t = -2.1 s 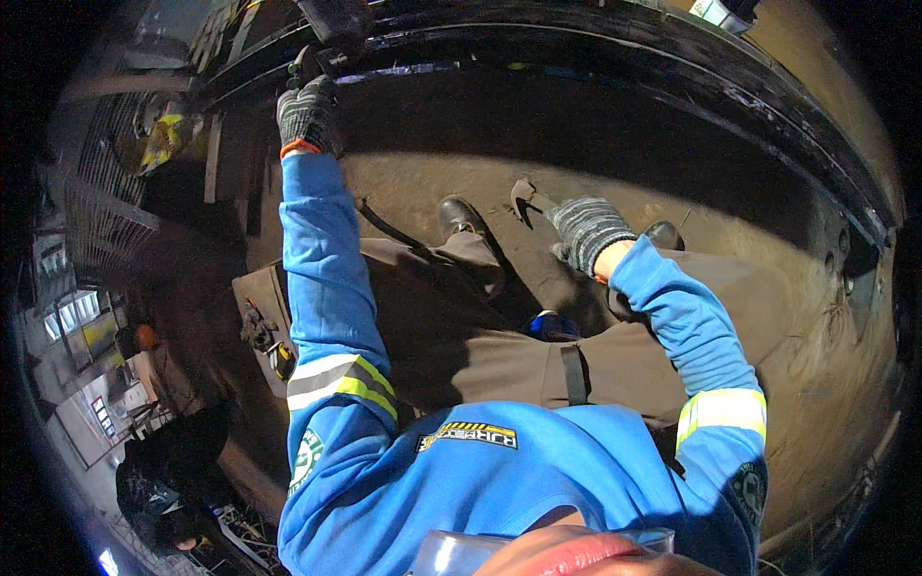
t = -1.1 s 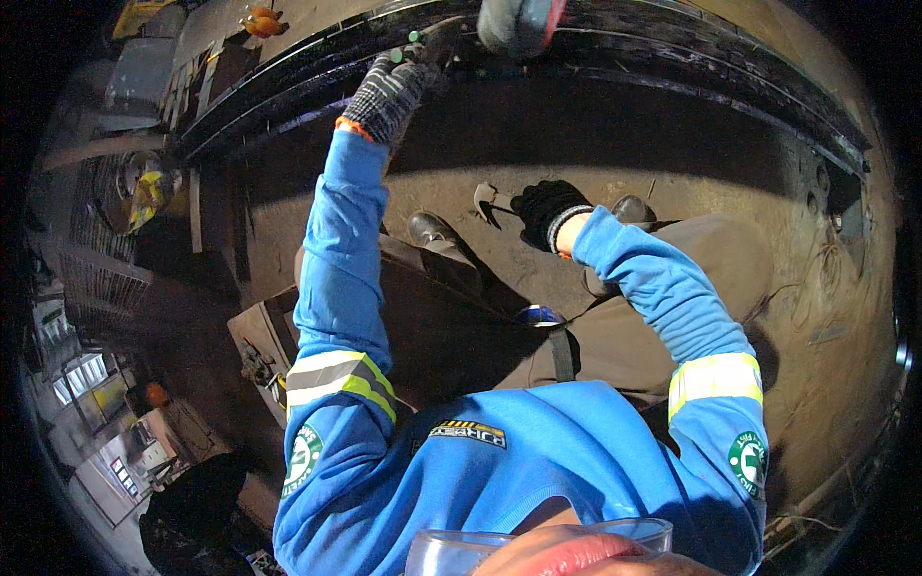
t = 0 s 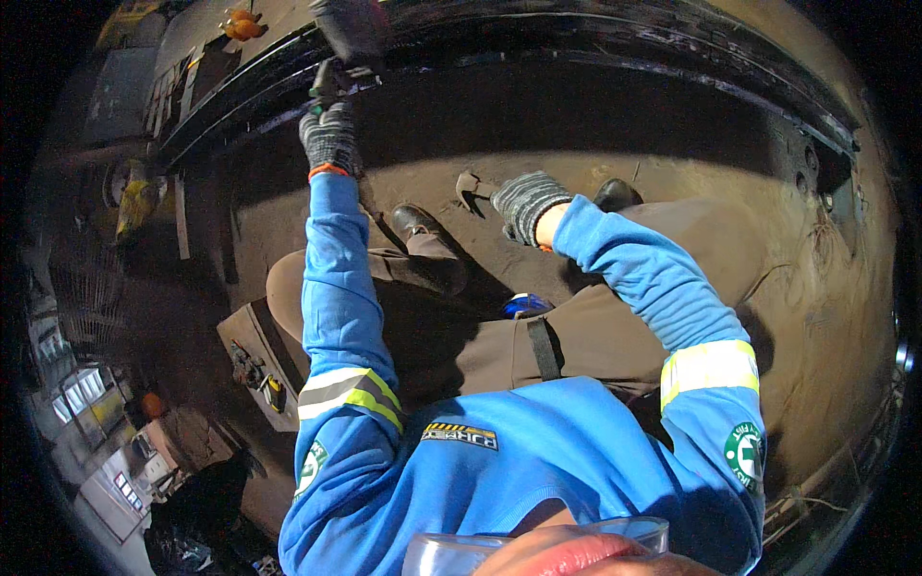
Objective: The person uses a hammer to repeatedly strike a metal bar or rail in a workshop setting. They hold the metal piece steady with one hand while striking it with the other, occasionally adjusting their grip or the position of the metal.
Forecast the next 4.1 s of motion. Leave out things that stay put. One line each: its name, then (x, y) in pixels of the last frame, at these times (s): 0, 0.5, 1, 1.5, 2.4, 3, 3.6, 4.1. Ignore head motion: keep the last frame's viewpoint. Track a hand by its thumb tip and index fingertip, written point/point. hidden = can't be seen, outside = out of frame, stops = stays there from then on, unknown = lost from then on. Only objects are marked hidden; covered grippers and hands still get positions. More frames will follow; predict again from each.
paint spray gun with cup: (346, 55) (489, 24) (429, 42) (263, 87) (254, 77) (204, 114) outside (289, 36)
left hand: (340, 99)/(335, 87) (445, 61)/(439, 44) (405, 89)/(398, 89) (270, 130)/(269, 123) (268, 120)/(259, 115) (239, 142)/(230, 130) (379, 42)/(366, 30) (300, 83)/(295, 69)
right hand: (513, 219)/(516, 204) (520, 223)/(519, 203) (523, 226)/(517, 197) (514, 217)/(514, 201) (513, 221)/(513, 201) (433, 238)/(427, 210) (387, 166)/(375, 144) (324, 165)/(326, 152)

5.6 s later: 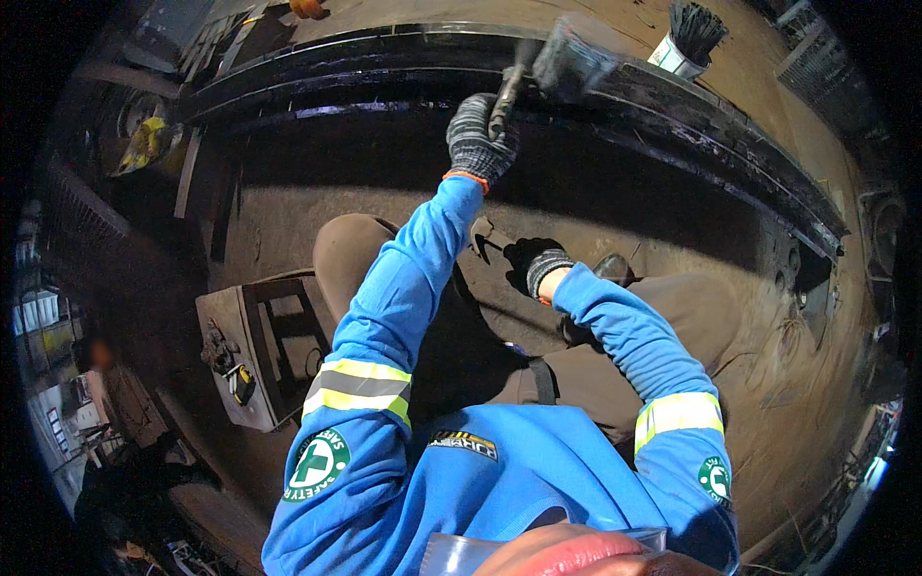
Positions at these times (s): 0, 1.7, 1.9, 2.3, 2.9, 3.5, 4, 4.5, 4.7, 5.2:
paint spray gun with cup: (547, 75) (665, 137) (626, 101) (399, 34) (407, 20) (560, 25) (476, 19) (355, 14) (411, 20) (439, 23)
left hand: (504, 114)/(498, 107) (594, 154)/(594, 128) (566, 132)/(561, 115) (390, 81)/(377, 87) (392, 56)/(395, 52) (480, 36)/(493, 30) (416, 25)/(423, 21) (338, 52)/(337, 50) (359, 53)/(366, 45) (377, 56)/(382, 43)
right hand: (510, 272)/(511, 253) (531, 277)/(536, 265) (526, 279)/(528, 264) (514, 276)/(518, 262) (518, 269)/(519, 259) (515, 270)/(512, 262) (506, 258)/(501, 249) (516, 266)/(514, 255) stops

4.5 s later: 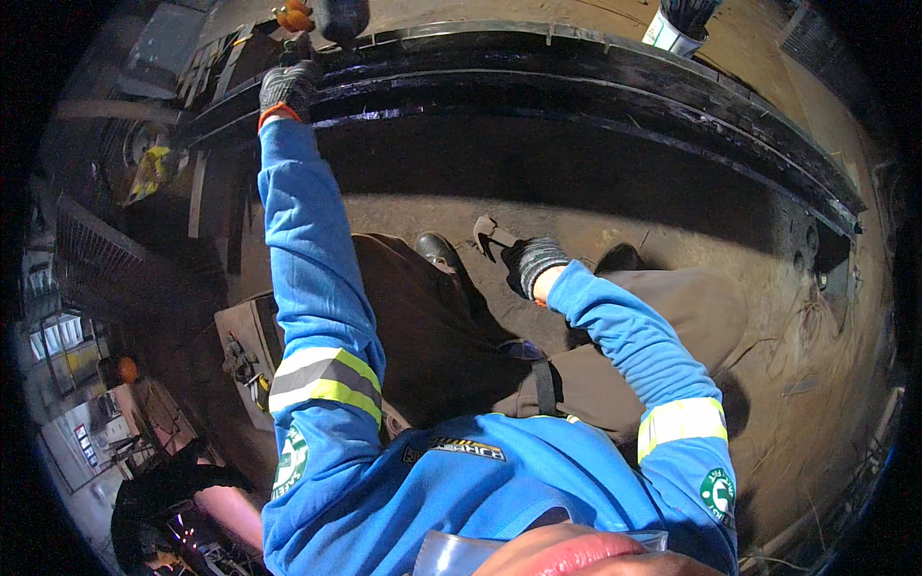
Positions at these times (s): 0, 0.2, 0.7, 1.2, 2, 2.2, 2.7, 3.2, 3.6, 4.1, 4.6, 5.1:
paint spray gun with cup: (323, 35) (375, 33) (404, 32) (319, 38) (497, 16) (519, 30) (500, 29) (379, 37) (319, 59) (319, 68) (315, 106) (329, 111)
long black metal bar: (533, 81) (533, 81) (533, 81) (533, 81) (533, 81) (533, 81) (533, 81) (537, 76) (523, 69) (525, 80) (518, 75) (511, 73)
left hand: (311, 75)/(311, 72) (330, 74)/(336, 65) (347, 74)/(351, 60) (311, 72)/(304, 75) (416, 56)/(430, 42) (433, 72)/(454, 62) (448, 56)/(454, 55) (352, 90)/(352, 79) (302, 127)/(304, 120) (312, 125)/(311, 116) (332, 174)/(332, 164) (346, 177)/(348, 172)
right hand: (512, 266)/(510, 255) (506, 267)/(505, 254) (509, 268)/(511, 254) (511, 269)/(517, 256) (523, 268)/(523, 263) (520, 265)/(520, 261) (517, 263)/(518, 258) (619, 105)/(634, 50) (645, 106)/(635, 51) (653, 80)/(648, 69) (636, 128)/(647, 89) (640, 132)/(649, 87)

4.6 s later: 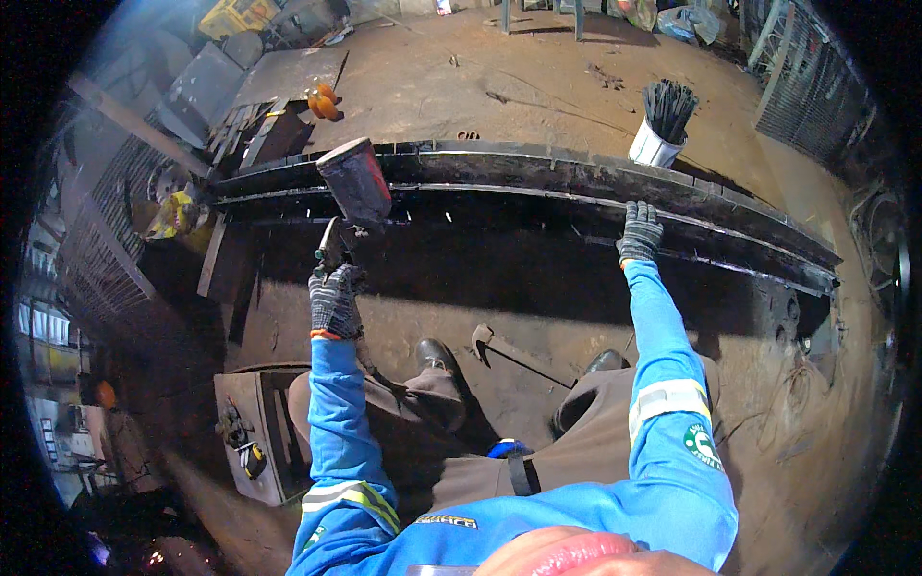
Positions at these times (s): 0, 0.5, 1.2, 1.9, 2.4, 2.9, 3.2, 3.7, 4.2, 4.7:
paint spray gun with cup: (350, 209) (359, 214) (393, 202) (472, 184) (347, 184) (375, 189) (448, 192) (417, 185) (365, 175) (533, 195)
left hand: (358, 274)/(359, 264) (368, 277)/(370, 273) (375, 255)/(380, 248) (400, 192)/(409, 184) (326, 230)/(328, 226) (354, 235)/(359, 228) (404, 238)/(414, 228) (375, 226)/(383, 217) (350, 219)/(348, 223) (477, 215)/(490, 210)
right hand: (622, 240)/(632, 202) (625, 244)/(634, 201) (511, 406)/(509, 382) (493, 388)/(493, 367) (499, 383)/(499, 368) (511, 375)/(509, 370) (504, 383)/(503, 361) (505, 385)/(509, 366) (513, 383)/(519, 371) (518, 375)/(519, 366)

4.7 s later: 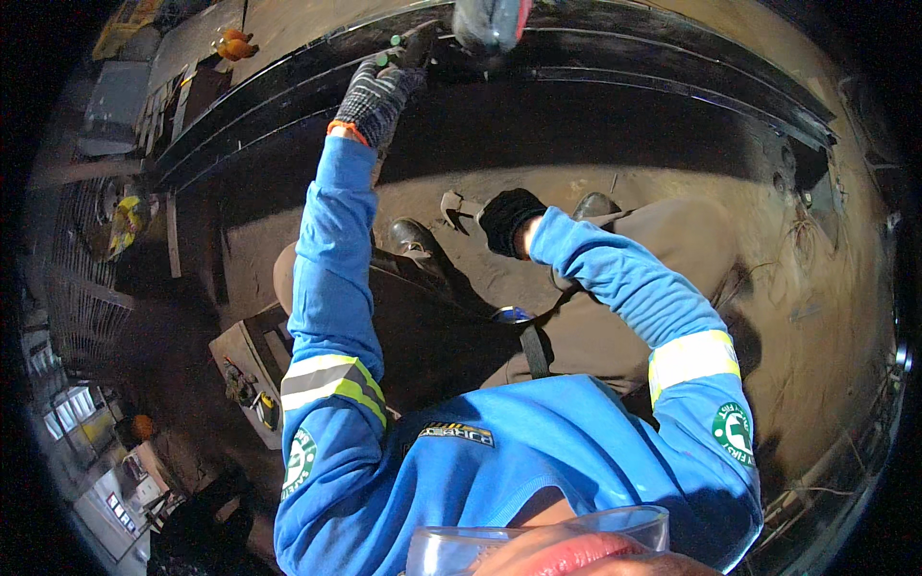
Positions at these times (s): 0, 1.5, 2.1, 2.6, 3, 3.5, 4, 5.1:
paint spray gun with cup: (458, 35) (322, 53) (304, 55) (295, 64) (402, 25) (443, 24) (308, 67) (412, 49)
left hand: (399, 71)/(414, 62) (311, 110)/(315, 97) (290, 106)/(288, 99) (283, 106)/(284, 105) (346, 95)/(354, 75) (377, 74)/(378, 53) (296, 115)/(294, 120) (365, 90)/(365, 75)

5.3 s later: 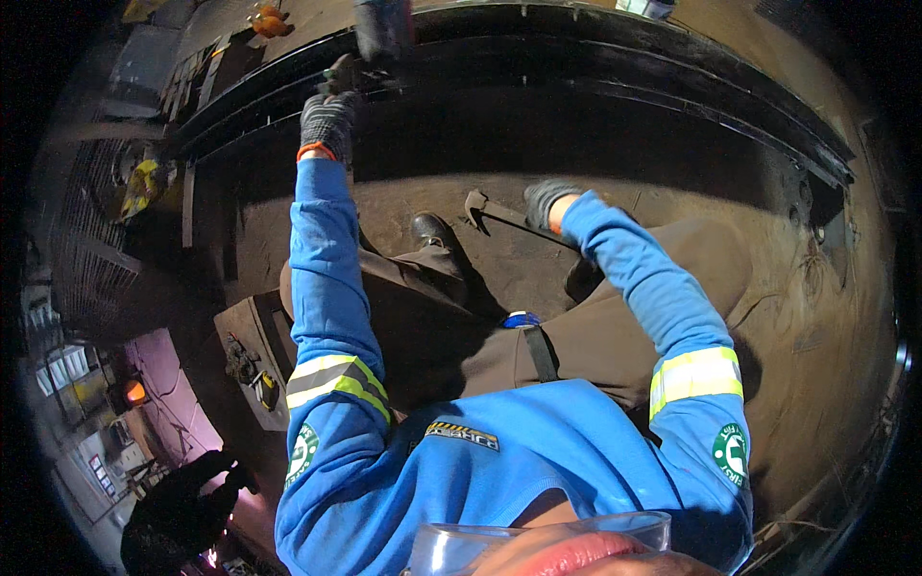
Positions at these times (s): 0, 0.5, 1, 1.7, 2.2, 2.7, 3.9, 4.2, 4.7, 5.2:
paint spray gun with cup: (369, 55) (277, 71) (301, 67) (440, 31) (557, 52) (373, 36) (491, 19) (357, 38) (358, 14) outside
long black metal bar: (516, 43) (471, 38) (474, 51) (495, 54) stops
left hand: (348, 91)/(348, 76) (286, 135)/(288, 131) (298, 118)/(297, 109) (425, 84)/(411, 83) (508, 88)/(501, 74) (376, 82)/(362, 85) (464, 71)/(451, 68) (374, 77)/(357, 82) (341, 50)/(343, 44) (319, 34)/(324, 25)
right hand: (530, 213)/(532, 198) (615, 86)/(617, 42) (607, 92)/(612, 43) (553, 226)/(552, 185) (556, 212)/(574, 199) (548, 217)/(550, 186) (552, 217)/(556, 190) (552, 219)/(556, 192) (541, 220)/(547, 193) (530, 210)/(533, 192)

